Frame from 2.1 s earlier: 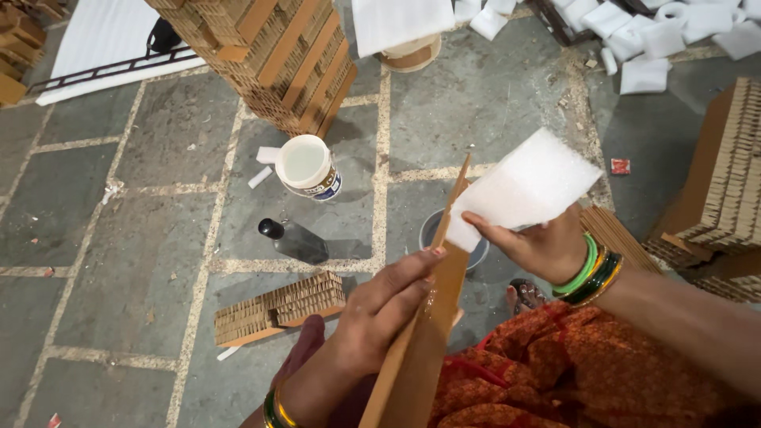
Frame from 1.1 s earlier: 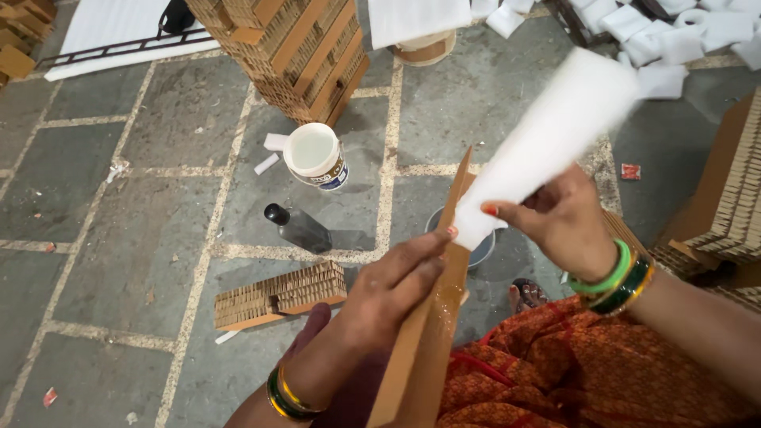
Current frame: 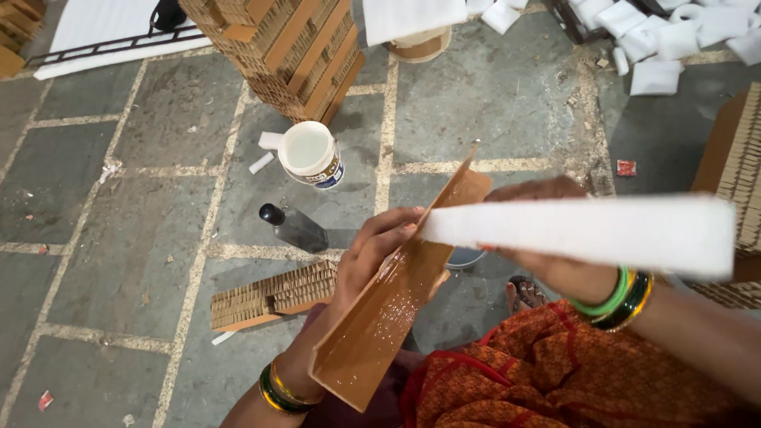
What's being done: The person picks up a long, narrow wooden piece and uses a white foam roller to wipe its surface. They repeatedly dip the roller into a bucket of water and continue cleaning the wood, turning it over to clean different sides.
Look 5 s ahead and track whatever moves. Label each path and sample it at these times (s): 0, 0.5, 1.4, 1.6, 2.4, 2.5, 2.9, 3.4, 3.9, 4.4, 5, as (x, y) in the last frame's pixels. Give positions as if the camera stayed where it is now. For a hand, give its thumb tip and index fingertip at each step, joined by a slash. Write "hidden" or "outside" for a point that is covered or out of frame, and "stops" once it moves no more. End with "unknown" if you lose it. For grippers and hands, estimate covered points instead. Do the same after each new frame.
brown L-shaped edge board: (416, 259) (415, 261) (400, 243) (398, 244) (381, 238) (380, 237) (374, 238) (367, 242) (404, 256) (413, 267) (425, 284)
long white foam strip: (559, 231) (537, 204) (536, 271) (541, 251) (561, 185) (563, 172) (555, 200) (580, 160) (537, 158) (512, 187) (510, 133)
left hand: (447, 280)/(426, 235) (446, 278)/(417, 231) (447, 259)/(408, 202) (449, 263)/(415, 230) (416, 256)/(380, 209) (415, 253)/(374, 205) (411, 250)/(366, 199) (400, 260)/(356, 211) (420, 254)/(410, 215) (426, 264)/(425, 223) (436, 297)/(432, 246)
right hand: (505, 257)/(500, 229) (504, 203)/(514, 179) (503, 268)/(498, 241) (508, 248)/(507, 218) (543, 181)/(540, 152) (541, 169)/(548, 144) (521, 194)/(528, 165) (530, 169)/(555, 141) (492, 208)/(496, 182) (454, 250)/(455, 218) (483, 184)/(499, 145)

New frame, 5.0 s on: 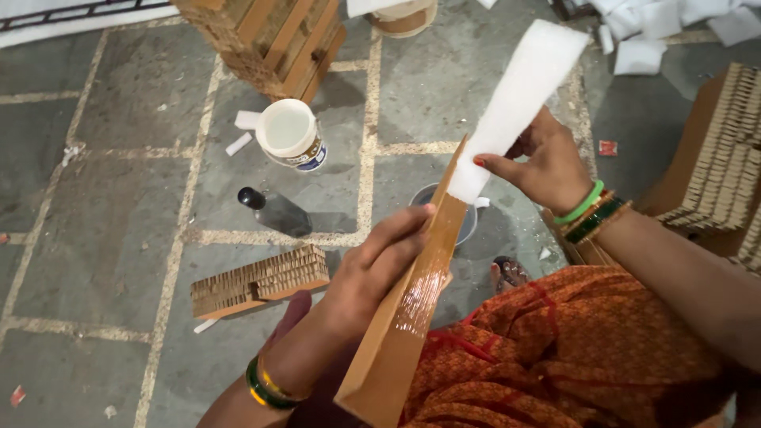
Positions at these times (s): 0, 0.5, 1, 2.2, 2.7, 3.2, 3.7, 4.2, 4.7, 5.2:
brown L-shaped edge board: (423, 267) (414, 257) (370, 154) (357, 172) (349, 185) (349, 187) (348, 188) (350, 192) (349, 182) (380, 182)
long white foam strip: (511, 107) (536, 107) (590, 186) (496, 214) (495, 212) (496, 176) (499, 187) (477, 198) (477, 198) hidden
left hand: (434, 281)/(431, 227) (418, 287)/(387, 216) (401, 167)/(365, 133) (364, 186)/(330, 157) (357, 198)/(325, 173) (359, 202)/(327, 174) (357, 204)/(326, 177) (358, 204)/(330, 177) (364, 199)/(329, 169) (410, 216)/(387, 156)
right hand: (481, 162)/(498, 120) (523, 146)/(540, 113) (558, 200)/(577, 183) (485, 225)/(496, 228) (487, 223)/(495, 222) (492, 194)/(500, 187) (495, 198)/(501, 200) (513, 198)/(507, 211) (531, 188)/(540, 176) (468, 238)/(479, 126)

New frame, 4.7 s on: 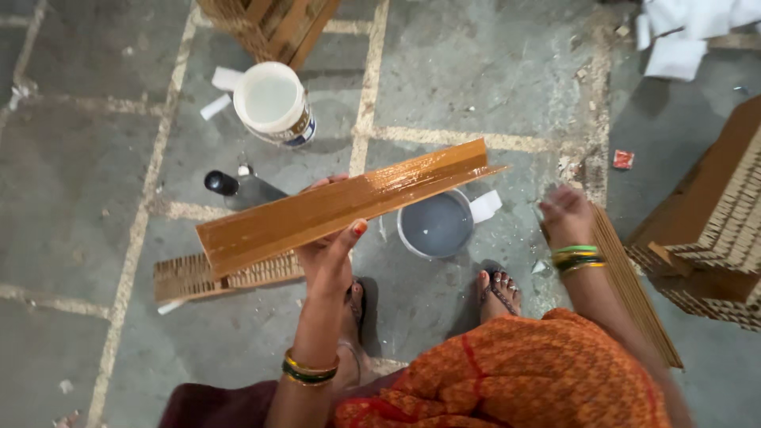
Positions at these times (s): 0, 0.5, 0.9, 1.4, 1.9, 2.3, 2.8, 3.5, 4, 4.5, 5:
brown L-shaped edge board: (351, 204) (390, 227) (415, 231) (425, 224) (436, 228) (436, 231) (437, 216) (406, 218) (384, 210) (390, 204) (368, 193)
left hand: (367, 228)/(328, 186) (423, 271)/(402, 196) (434, 280)/(431, 206) (262, 236)/(327, 152) (287, 200)/(326, 191) (291, 190)/(332, 190) (384, 182)/(416, 183) (361, 189)/(391, 199) (326, 183)/(351, 186) (340, 184)/(366, 177) (329, 170)/(355, 160)
right hand: (547, 202)/(558, 189) (490, 306)/(527, 186) (467, 296)/(471, 200) (465, 268)/(484, 203) (462, 261)/(472, 213) (461, 263)/(471, 219) (452, 263)/(465, 204) (461, 259)/(471, 227) (475, 256)/(488, 196) (478, 262)/(490, 197) (483, 247)/(491, 206)

